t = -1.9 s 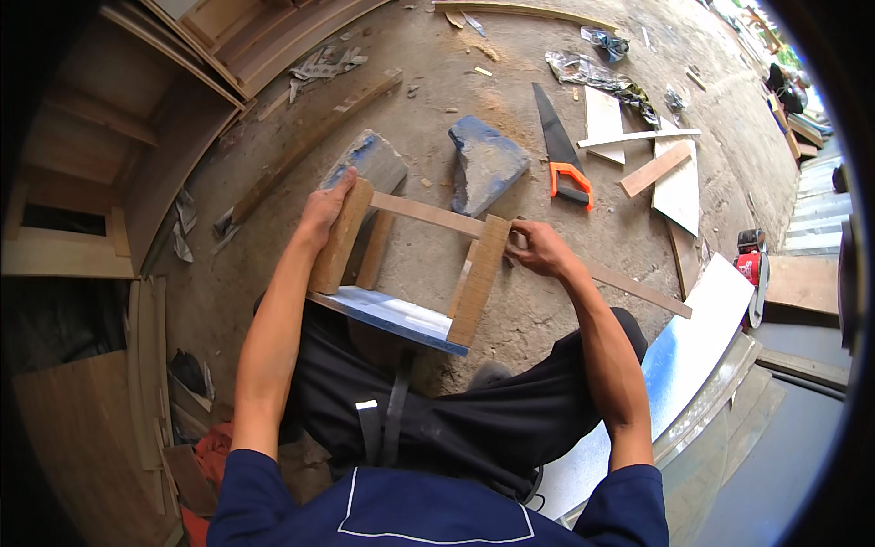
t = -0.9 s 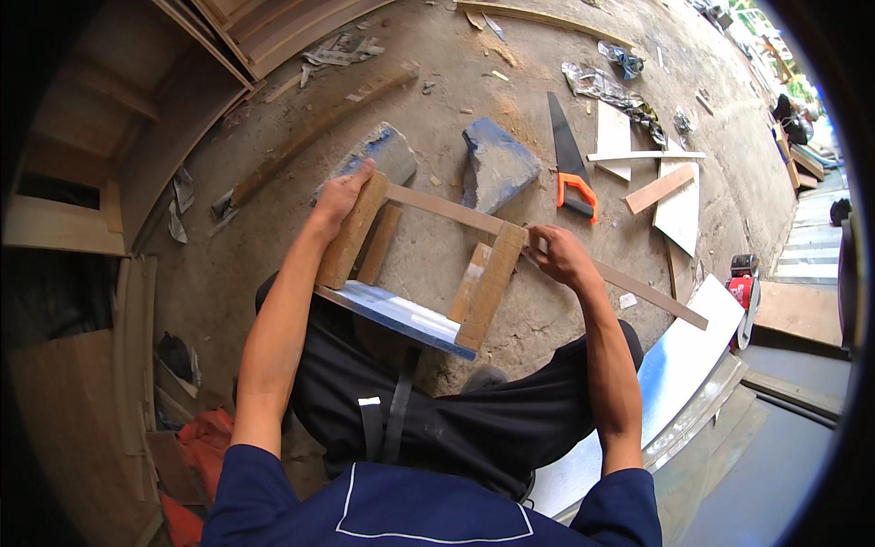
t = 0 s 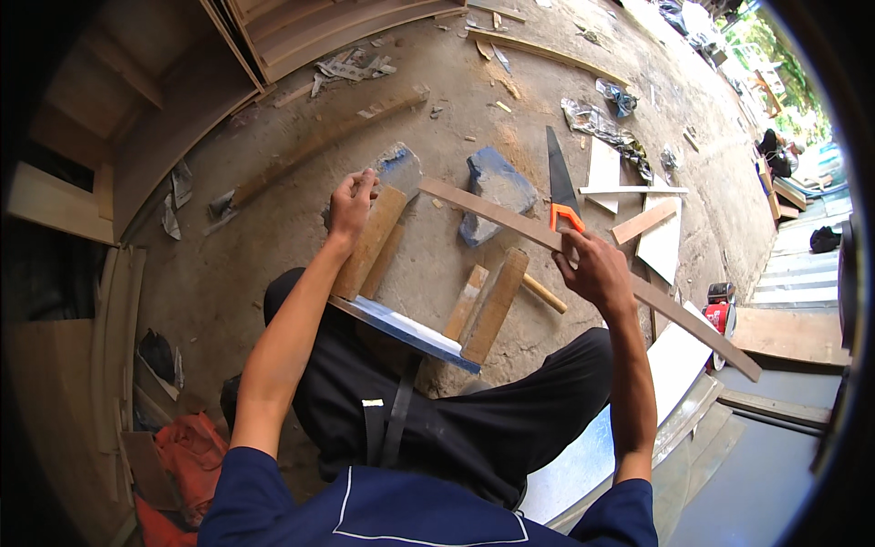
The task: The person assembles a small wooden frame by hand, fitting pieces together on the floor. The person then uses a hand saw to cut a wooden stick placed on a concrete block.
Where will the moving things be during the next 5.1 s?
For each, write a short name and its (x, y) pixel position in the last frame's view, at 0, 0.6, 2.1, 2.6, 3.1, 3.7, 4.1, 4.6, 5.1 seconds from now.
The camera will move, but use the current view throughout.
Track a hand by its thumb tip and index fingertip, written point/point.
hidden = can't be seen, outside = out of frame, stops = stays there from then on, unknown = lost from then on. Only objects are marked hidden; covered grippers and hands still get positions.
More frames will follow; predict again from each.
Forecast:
small wooden stool frame with blue-white top: (407, 323) (408, 323) (409, 319) (423, 291) (426, 300) (414, 296) (415, 291) (418, 299) (423, 329)
long thin wooden stick: (596, 263) (549, 263) (552, 254) (524, 290) (498, 339) (495, 361) (494, 372) (512, 351) (498, 341)
left hand: (372, 171)/(378, 180) (378, 163)/(384, 168) (410, 193)/(391, 200) (399, 232)/(386, 213) (366, 276)/(361, 247) (346, 316)/(343, 286) (347, 324)/(346, 289) (347, 289)/(334, 265) (343, 274)/(337, 256)
right hand: (562, 253)/(569, 241) (532, 263)/(535, 240) (527, 247)/(536, 224) (508, 308)/(531, 302) (466, 355)/(493, 342) (481, 363)/(493, 362) (478, 373)/(491, 374) (496, 368)/(503, 363) (475, 379)/(471, 374)

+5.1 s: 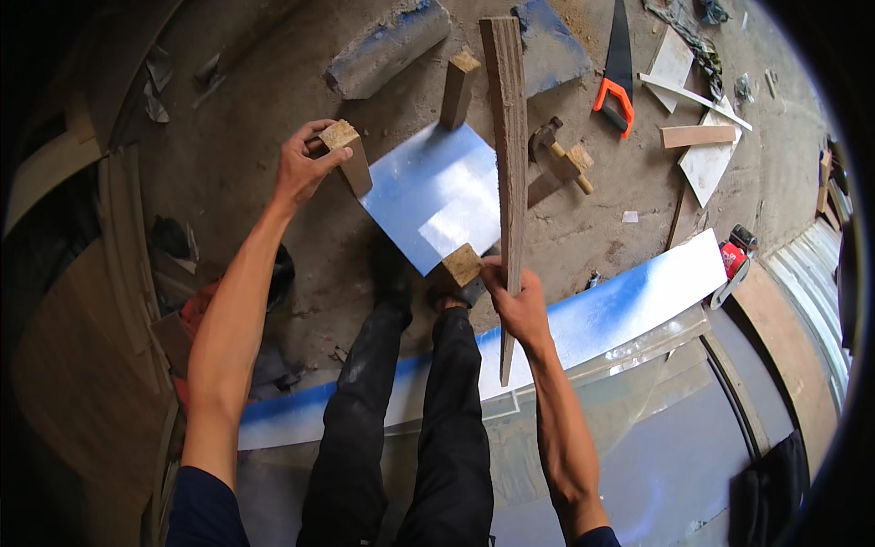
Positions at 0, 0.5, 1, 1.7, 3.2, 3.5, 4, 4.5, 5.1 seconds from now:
small wooden stool frame with blue-white top: (437, 196) (428, 238) (412, 211) (388, 211) (384, 200) (402, 202) (406, 210) stops
long thin wooden stick: (513, 239) (454, 245) (446, 169) (518, 211) (483, 182) (486, 174) (496, 169) (501, 173) (503, 177)
left hand: (349, 150)/(342, 125) (407, 126)/(384, 112) (343, 141)/(366, 152) (406, 53)/(373, 82) (402, 102)/(397, 77) (398, 97)/(391, 76) (403, 101)/(395, 79) (416, 99)/(405, 76) (421, 87)/(403, 79)
right hand: (483, 276)/(480, 266) (432, 258)/(436, 240) (417, 153)/(428, 167) (512, 201)/(521, 199) (480, 196)/(487, 173) (480, 180)/(489, 160) (494, 180)/(505, 156) (496, 181)/(508, 162) (497, 182)/(509, 165)

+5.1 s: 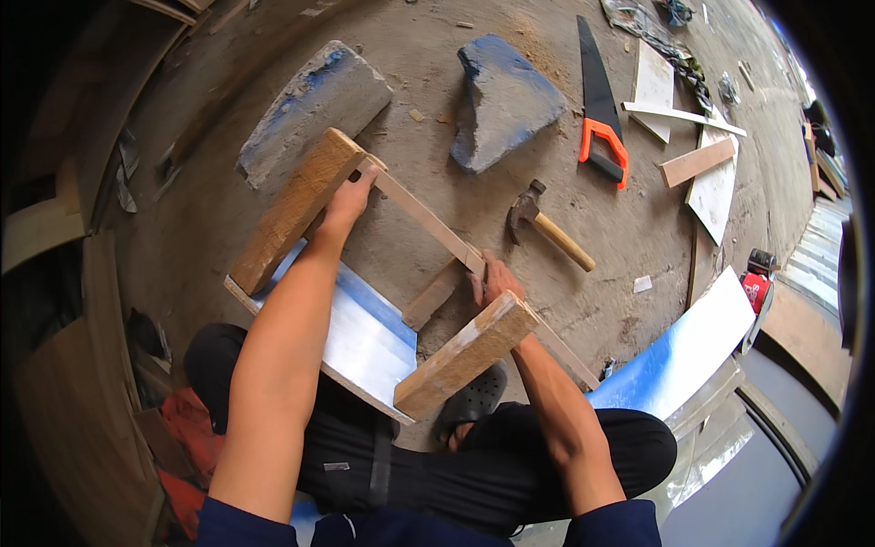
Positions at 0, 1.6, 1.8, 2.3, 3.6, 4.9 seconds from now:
long thin wooden stick: (481, 268) (446, 292) (445, 292) (444, 291) (478, 262) (476, 257)
left hand: (372, 170)/(354, 164) (338, 192)/(328, 185) (339, 193)/(330, 186) (336, 190)/(323, 183) (369, 159)/(358, 152) (365, 156)/(356, 151)
right hand: (474, 276)/(487, 252) (441, 300)/(450, 285) (441, 301)/(450, 287) (442, 299)/(452, 287) (479, 277)/(484, 250) (472, 268)/(482, 248)

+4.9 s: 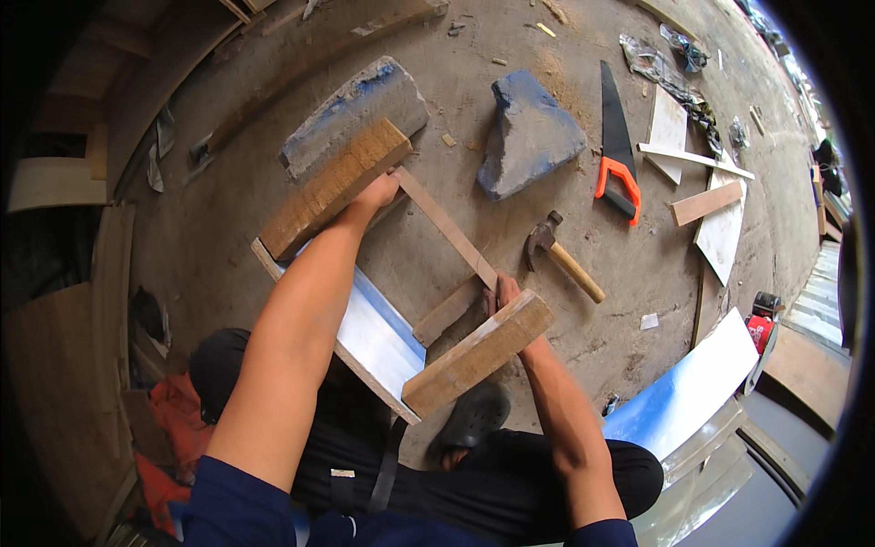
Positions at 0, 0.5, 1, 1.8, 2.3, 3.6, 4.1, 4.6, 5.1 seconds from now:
small wooden stool frame with blue-white top: (383, 328) (393, 322) (385, 321) (387, 321) (376, 319) (380, 294) (336, 299) (298, 290) (299, 295)
long thin wooden stick: (492, 282) (498, 281) (494, 284) (492, 280) (485, 279) (498, 264) (468, 277) (419, 281) (422, 283)
left hand: (397, 174)/(388, 169) (397, 172)/(387, 153) (402, 173)/(391, 153) (398, 174)/(385, 155) (385, 174)/(379, 165) (334, 252)/(300, 238) (290, 255)/(256, 226) (258, 238)/(229, 212) (259, 238)/(227, 220)
right hand: (488, 292)/(499, 273) (488, 293)/(501, 284) (492, 284)/(497, 284) (496, 280)/(500, 281) (486, 281)/(491, 285) (503, 267)/(510, 271) (468, 281)/(479, 275) (420, 283)/(429, 274) (428, 301)/(425, 269)

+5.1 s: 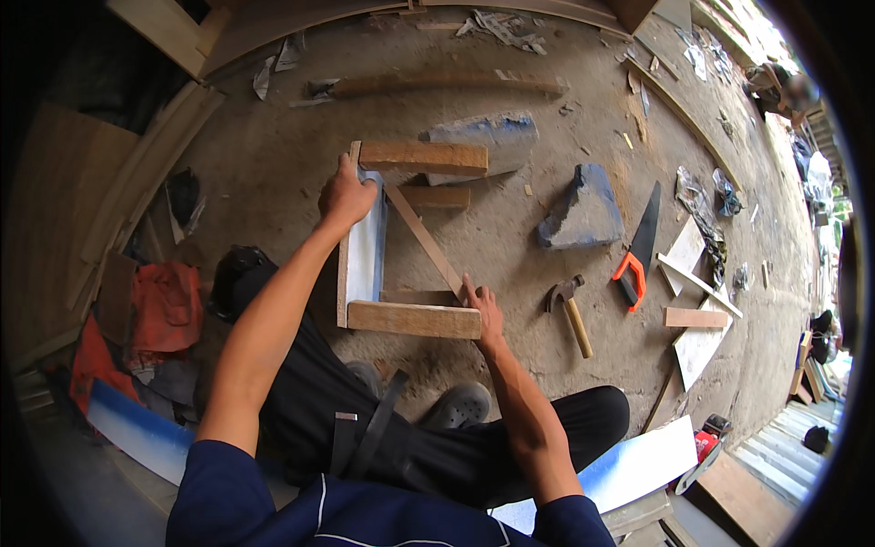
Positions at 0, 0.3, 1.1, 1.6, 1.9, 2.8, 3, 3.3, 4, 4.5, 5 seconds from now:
long thin wooden stick: (459, 287) (457, 288) (463, 302) (457, 308) stops
left hand: (367, 182)/(344, 154) (369, 173)/(354, 148) (426, 250)/(407, 231) (420, 252)/(402, 231) (418, 251)/(399, 232) (424, 253)/(402, 206) (424, 255)/(400, 207) (424, 250)/(404, 206) (430, 250)/(405, 203) (426, 252)/(402, 201) (423, 263)/(398, 202)
right hand: (457, 303)/(466, 277) (454, 304)/(465, 275) (458, 317)/(471, 294) (450, 320)/(465, 311) (449, 320)/(463, 315) (455, 312)/(470, 318) (456, 312)/(470, 324) (459, 311)/(472, 325) (462, 306)/(469, 323) (456, 305)/(466, 321) (454, 309)/(460, 319)

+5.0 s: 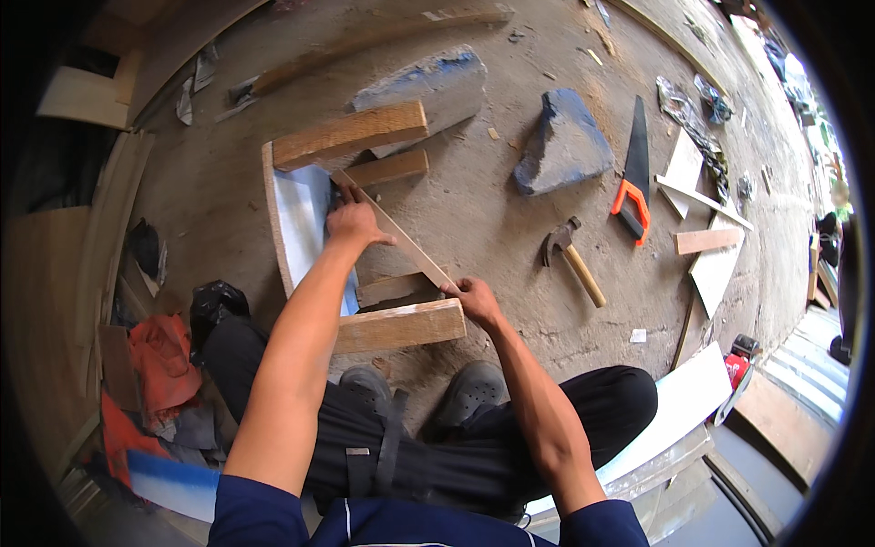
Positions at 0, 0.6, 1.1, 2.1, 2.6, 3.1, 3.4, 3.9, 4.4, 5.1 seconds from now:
long thin wooden stick: (446, 284) (441, 289) (441, 290) (441, 285) (441, 285) (436, 287) (439, 286) (531, 269) (615, 273) (687, 228)
left hand: (392, 246)/(348, 187) (385, 245)/(352, 215) (386, 247)/(355, 213) (386, 240)/(375, 187) (386, 241)/(374, 186) (384, 242)/(372, 188) (386, 242)/(373, 190) (484, 242)/(459, 205) (627, 292)/(599, 268) (665, 230)/(631, 224)
right hand: (440, 285)/(450, 294) (440, 292)/(448, 294) (438, 292)/(448, 292) (448, 290)/(445, 285) (447, 286)/(447, 284) (441, 286)/(440, 286) (443, 286)/(445, 287) (526, 277)/(535, 263) (623, 296)/(628, 282) (668, 262)/(677, 241)

